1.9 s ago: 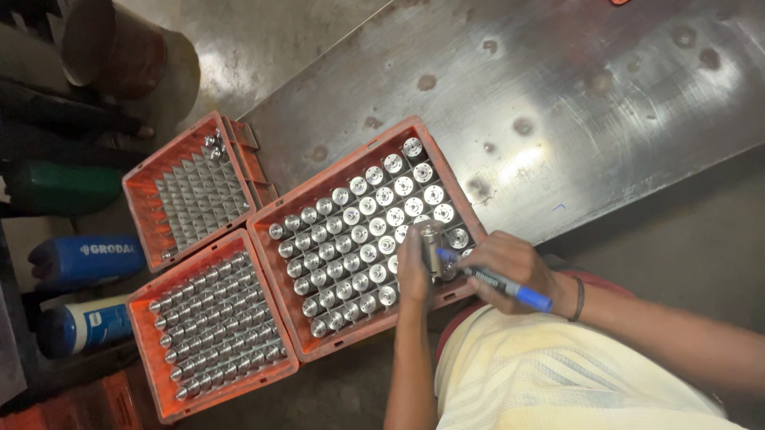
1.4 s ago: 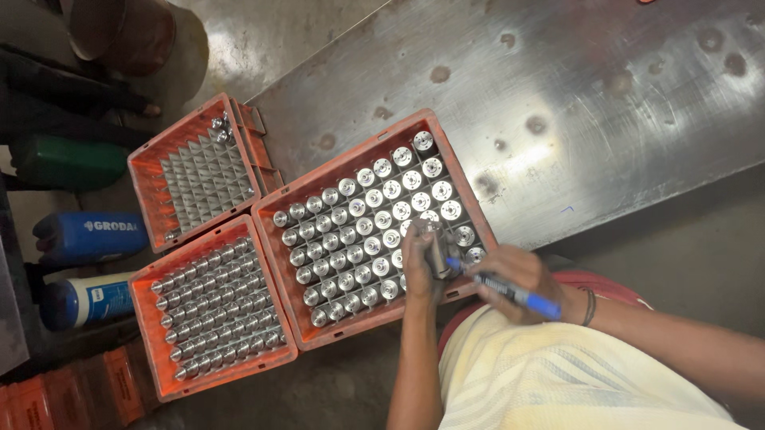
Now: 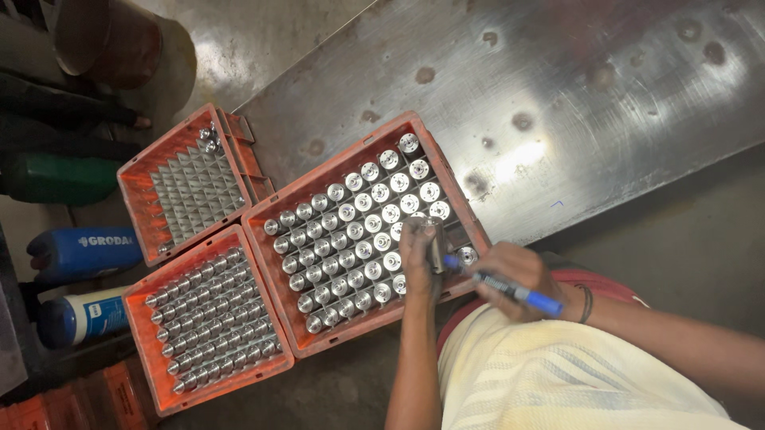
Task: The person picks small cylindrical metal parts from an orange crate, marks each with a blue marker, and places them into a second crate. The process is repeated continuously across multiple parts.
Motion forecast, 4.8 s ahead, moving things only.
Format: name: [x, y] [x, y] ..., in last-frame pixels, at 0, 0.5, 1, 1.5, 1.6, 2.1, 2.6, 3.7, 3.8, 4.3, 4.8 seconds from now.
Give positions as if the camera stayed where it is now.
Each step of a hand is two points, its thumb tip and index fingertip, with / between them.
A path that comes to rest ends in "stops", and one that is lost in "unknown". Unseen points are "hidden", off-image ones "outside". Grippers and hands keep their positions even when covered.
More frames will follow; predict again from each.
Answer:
blue marker: [504, 285] [517, 272] [492, 298] [499, 285] [492, 301] [521, 263] [492, 280] [518, 264] [518, 263] [483, 289] [487, 293]
cylindrical metal part: [434, 248] [453, 235] stops
cylindrical metal part: hidden [440, 263] [421, 252] [427, 258] [430, 259] [436, 263] [442, 266] stops
cylindrical metal part: [467, 256] [467, 256] [467, 256] [467, 256] [467, 256] [465, 257] [422, 233] [465, 257] stops
cylindrical metal part: hidden hidden hidden hidden hidden hidden hidden [421, 277] [417, 276] [414, 259] [419, 263]
left hand: [430, 229]/[426, 220] [444, 261]/[428, 252] [401, 231]/[428, 231] [420, 239]/[419, 227] [415, 236]/[431, 232] [477, 269]/[456, 268] [397, 213]/[430, 212] [419, 258]/[408, 260] [430, 284]/[405, 274] [390, 239]/[425, 231] [411, 249]/[416, 238]
right hand: [479, 284]/[476, 272] [493, 267]/[488, 253] [471, 299]/[463, 288] [473, 285]/[467, 269] [472, 305]/[462, 292] [497, 259]/[492, 247] [469, 280]/[464, 268] [494, 261]/[489, 250] [494, 261]/[488, 248] [462, 292]/[457, 281] [465, 294]/[460, 284]

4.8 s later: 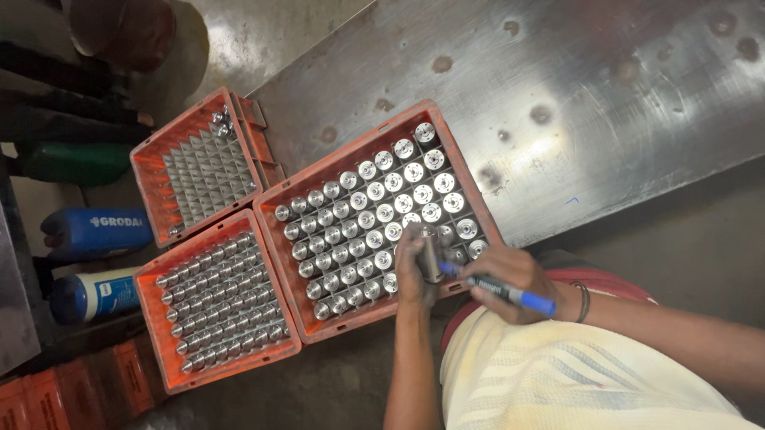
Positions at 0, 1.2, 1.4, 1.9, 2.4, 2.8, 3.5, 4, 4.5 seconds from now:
blue marker: [497, 288] [490, 296] [488, 286] [490, 292] [505, 265] [510, 261] [495, 270] [497, 257] [491, 275]
cylindrical metal part: hidden [401, 232] [427, 236] [424, 245] [397, 231] hidden hidden hidden hidden
cylindrical metal part: [403, 203] [403, 203] [403, 203] [403, 203] [403, 203] [386, 208] [429, 240] [402, 203] hidden
cylindrical metal part: [422, 193] [422, 193] [422, 193] [422, 193] [422, 193] [422, 193] [422, 193] [422, 193] [400, 203]
left hand: [421, 241]/[426, 230] [380, 222]/[401, 211] [407, 221]/[428, 215] [410, 224]/[426, 220] [418, 223]/[399, 216] [389, 212]/[367, 202] [425, 222]/[421, 198] [417, 203]/[403, 193] [383, 191]/[404, 181]
right hand: [475, 288]/[470, 277] [471, 293]/[464, 282] [467, 282]/[462, 269] [469, 292]/[463, 279] [481, 264]/[477, 250] [484, 258]/[479, 243] [470, 268]/[466, 257] [472, 256]/[469, 244] [472, 272]/[466, 260]

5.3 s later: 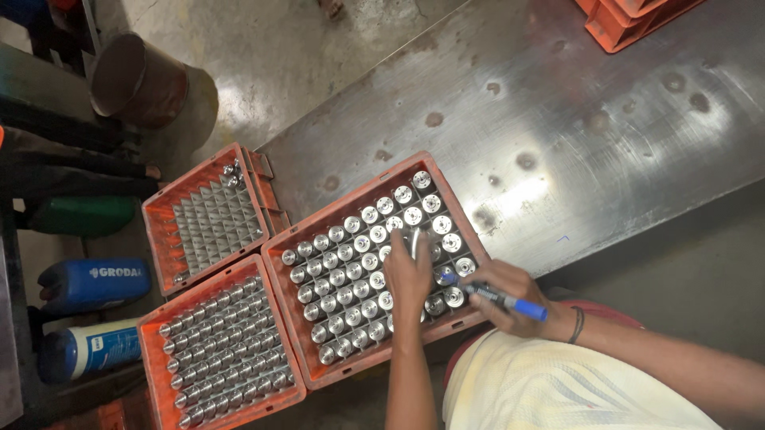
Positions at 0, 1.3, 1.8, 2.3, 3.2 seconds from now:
blue marker: [496, 296] [502, 292] [518, 279] [500, 298] [518, 289]
cylindrical metal part: [434, 252] [437, 268] [439, 252] hidden hidden
cylindrical metal part: [452, 242] [452, 242] [452, 242] [436, 256] [440, 248]
left hand: [424, 238]/[415, 231] [433, 247]/[432, 242] [460, 257]/[442, 241] [418, 239]/[442, 233] [453, 251]/[437, 241]
right hand: [474, 295]/[469, 284] [480, 292]/[474, 277] [495, 277]/[487, 265] [482, 296]/[473, 284] [494, 286]/[489, 273]

